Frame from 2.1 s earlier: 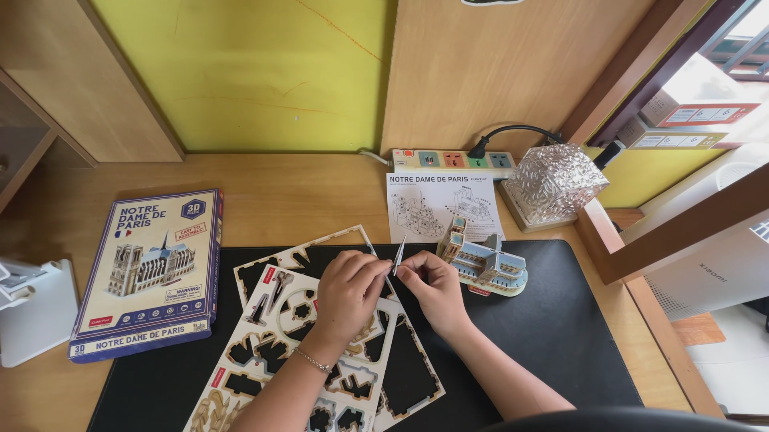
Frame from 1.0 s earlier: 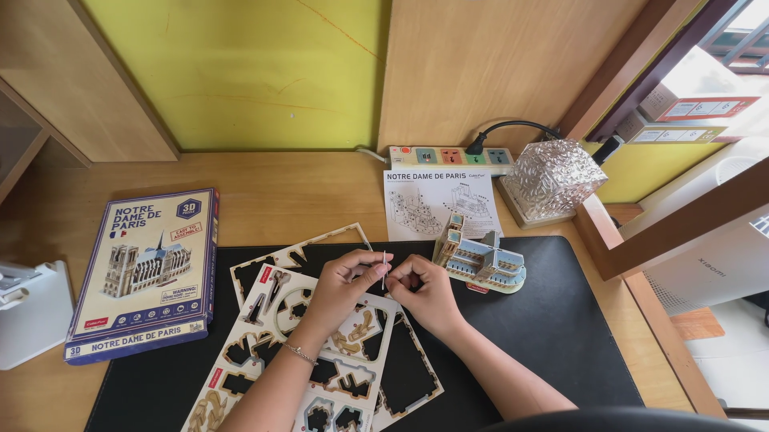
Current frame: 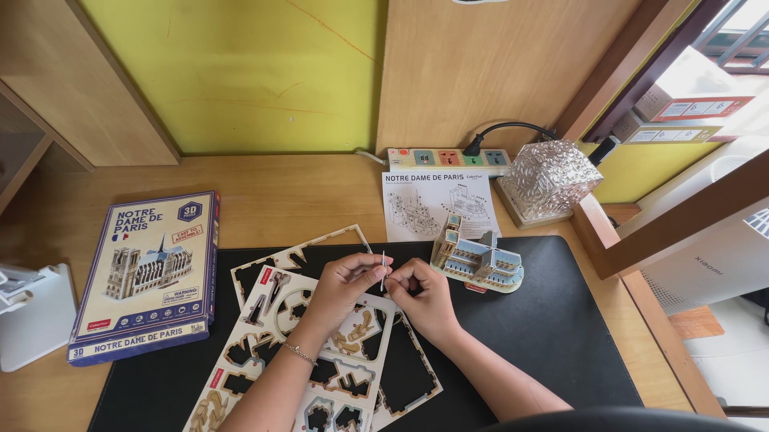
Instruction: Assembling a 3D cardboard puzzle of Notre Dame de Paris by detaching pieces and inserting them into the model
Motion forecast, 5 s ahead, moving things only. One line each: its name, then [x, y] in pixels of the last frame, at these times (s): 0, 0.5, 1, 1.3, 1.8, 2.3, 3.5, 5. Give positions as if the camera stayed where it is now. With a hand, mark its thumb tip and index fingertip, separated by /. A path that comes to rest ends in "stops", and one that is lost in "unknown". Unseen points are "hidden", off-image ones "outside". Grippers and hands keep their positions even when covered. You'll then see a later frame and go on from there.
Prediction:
left hand: [386, 270]/[391, 259] [380, 261]/[387, 252] [381, 263]/[388, 253] [379, 264]/[385, 255] [379, 264]/[382, 257] [380, 264]/[383, 255] [387, 272]/[387, 266] [389, 277]/[390, 276]

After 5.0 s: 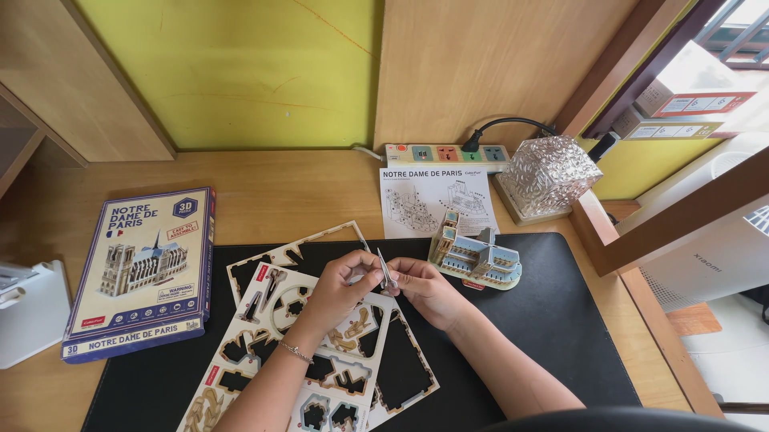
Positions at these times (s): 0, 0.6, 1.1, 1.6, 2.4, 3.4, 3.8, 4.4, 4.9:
long pointed cardboard spire piece: [384, 269] [383, 272] [389, 279] [411, 261] [509, 231] [425, 252] [419, 250] [426, 255] [435, 268]
short slotted cardboard spire piece: [388, 282] [388, 286] [393, 292] [411, 288] [527, 309] [519, 311] [459, 328] [440, 287] [442, 286]
left hand: [385, 273]/[386, 272] [384, 281]/[384, 277] [384, 287]/[388, 284] [381, 277]/[386, 277] [442, 263]/[413, 210] [423, 254]/[424, 247] [416, 250]/[417, 247] [423, 253]/[426, 244] [435, 264]/[438, 260]
right hand: [387, 272]/[384, 278] [388, 265]/[385, 266] [379, 272]/[384, 270] [404, 269]/[409, 262] [511, 222]/[513, 216] [524, 315]/[531, 311] [471, 328]/[471, 332] [450, 285]/[464, 281] [452, 284]/[467, 281]

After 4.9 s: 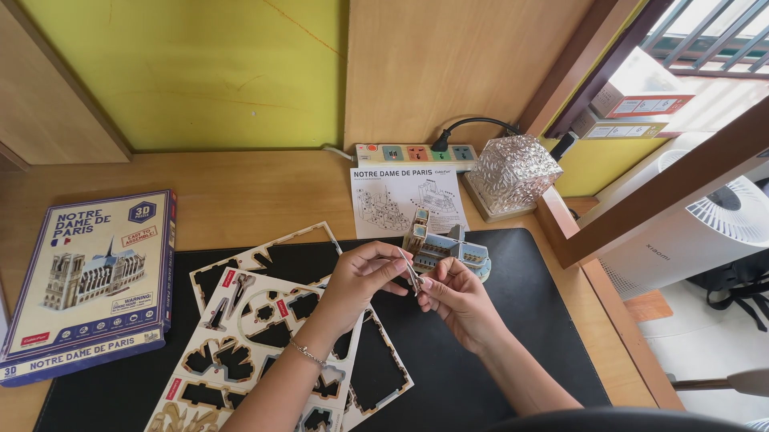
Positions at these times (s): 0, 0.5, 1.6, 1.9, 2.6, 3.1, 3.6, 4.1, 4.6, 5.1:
long pointed cardboard spire piece: [407, 265] [410, 271] [413, 280] [412, 283] [415, 296] [414, 300] [435, 272] [431, 277] [421, 276] [414, 271]
short slotted cardboard spire piece: [415, 283] [415, 287] [416, 292] [416, 295] [422, 309] [421, 310] [434, 288] [433, 287] [428, 287] [422, 283]
left hand: [406, 261]/[410, 257] [407, 264]/[411, 257] [405, 265]/[411, 262] [406, 268]/[411, 265] [411, 281]/[414, 274] [417, 286]/[420, 285] [425, 285]/[423, 272] [433, 298]/[429, 271] [425, 281]/[420, 271] [415, 276]/[416, 268]
right hand: [425, 280]/[439, 278] [423, 282]/[441, 281] [421, 282]/[449, 287] [418, 284]/[450, 290] [417, 301]/[444, 297] [416, 302]/[442, 298] [437, 276]/[461, 285] [439, 272]/[461, 285] [434, 276]/[455, 290] [430, 282]/[430, 281]

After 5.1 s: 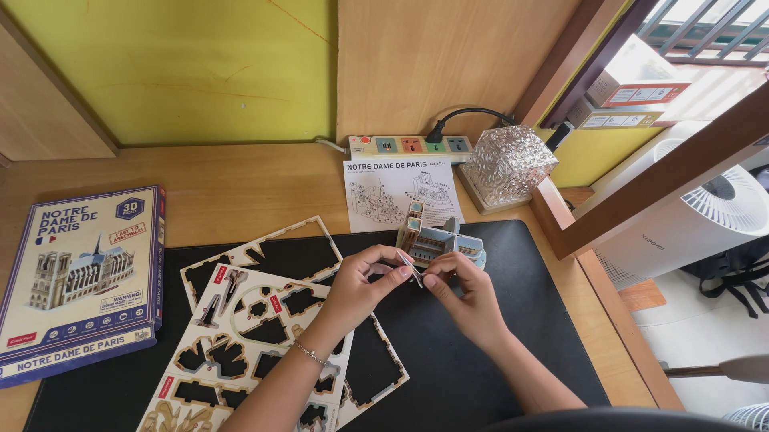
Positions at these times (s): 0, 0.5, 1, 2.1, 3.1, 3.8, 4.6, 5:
long pointed cardboard spire piece: [408, 265] [410, 270] [411, 271] [408, 270] [422, 255] [436, 272] [461, 223] [459, 225]
short slotted cardboard spire piece: [417, 277] [418, 282] [419, 283] [416, 282] [421, 268] [428, 279] [456, 229] [455, 230]
left hand: [409, 269]/[411, 262] [413, 279]/[416, 270] [414, 278]/[416, 269] [410, 276]/[413, 266] [426, 279]/[420, 263] [430, 285]/[428, 269] [428, 298]/[428, 281] [428, 299]/[429, 284]
right hand: [425, 276]/[425, 275] [423, 279]/[424, 282] [422, 281]/[427, 286] [419, 280]/[422, 281] [436, 267]/[430, 279] [441, 267]/[445, 264] [468, 217]/[469, 215] [465, 220]/[462, 218]

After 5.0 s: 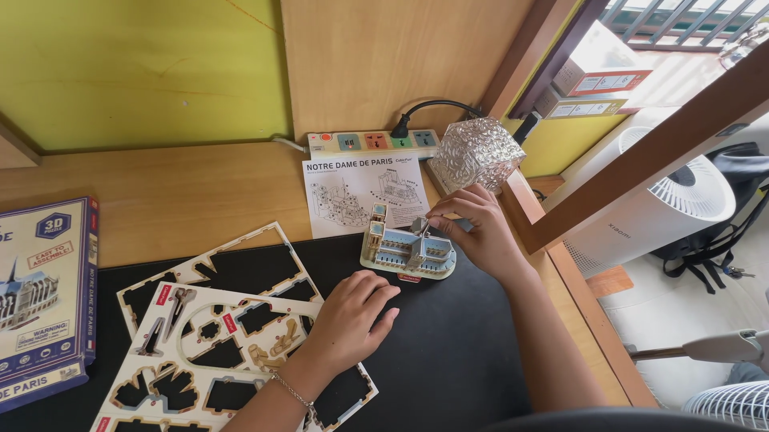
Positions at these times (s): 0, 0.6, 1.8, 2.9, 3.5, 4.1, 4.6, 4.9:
left hand: [396, 308]/[397, 291] [395, 309]/[397, 294] [392, 241]/[394, 238] [405, 230]/[408, 233] [408, 229]/[410, 233] [408, 227]/[412, 232] [405, 227]/[409, 236] [405, 220]/[413, 231]
right hand: [431, 223]/[428, 220] [432, 223]/[431, 219] [426, 225]/[430, 218] [430, 234]/[431, 222] [427, 239]/[429, 233] stops

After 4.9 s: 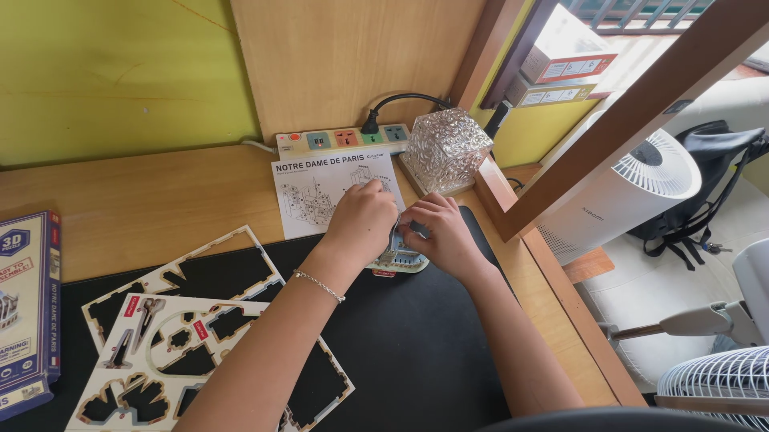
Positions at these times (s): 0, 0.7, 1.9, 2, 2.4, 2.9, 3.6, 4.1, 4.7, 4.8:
cardboard Notre Dame cathedral model: [394, 250] [394, 250] [394, 250] [394, 250] [343, 266] [328, 274] stops
long pointed cardboard spire piece: [395, 227] [395, 228] [396, 225] [396, 225] [361, 246] [339, 257] stops
short slotted cardboard spire piece: [393, 233] [392, 234] [392, 232] [392, 232] [357, 254] [335, 263] stops
left hand: [378, 214]/[388, 225] [385, 214]/[390, 222] [354, 219]/[355, 196] [327, 255]/[318, 229] [305, 277]/[300, 254] [323, 265]/[323, 260] stops
right hand: [400, 231]/[403, 229] [402, 233]/[401, 229] [429, 217]/[424, 205] [434, 240]/[425, 231] [400, 296]/[387, 286] [343, 264]/[340, 246] [331, 268]/[327, 256] stops

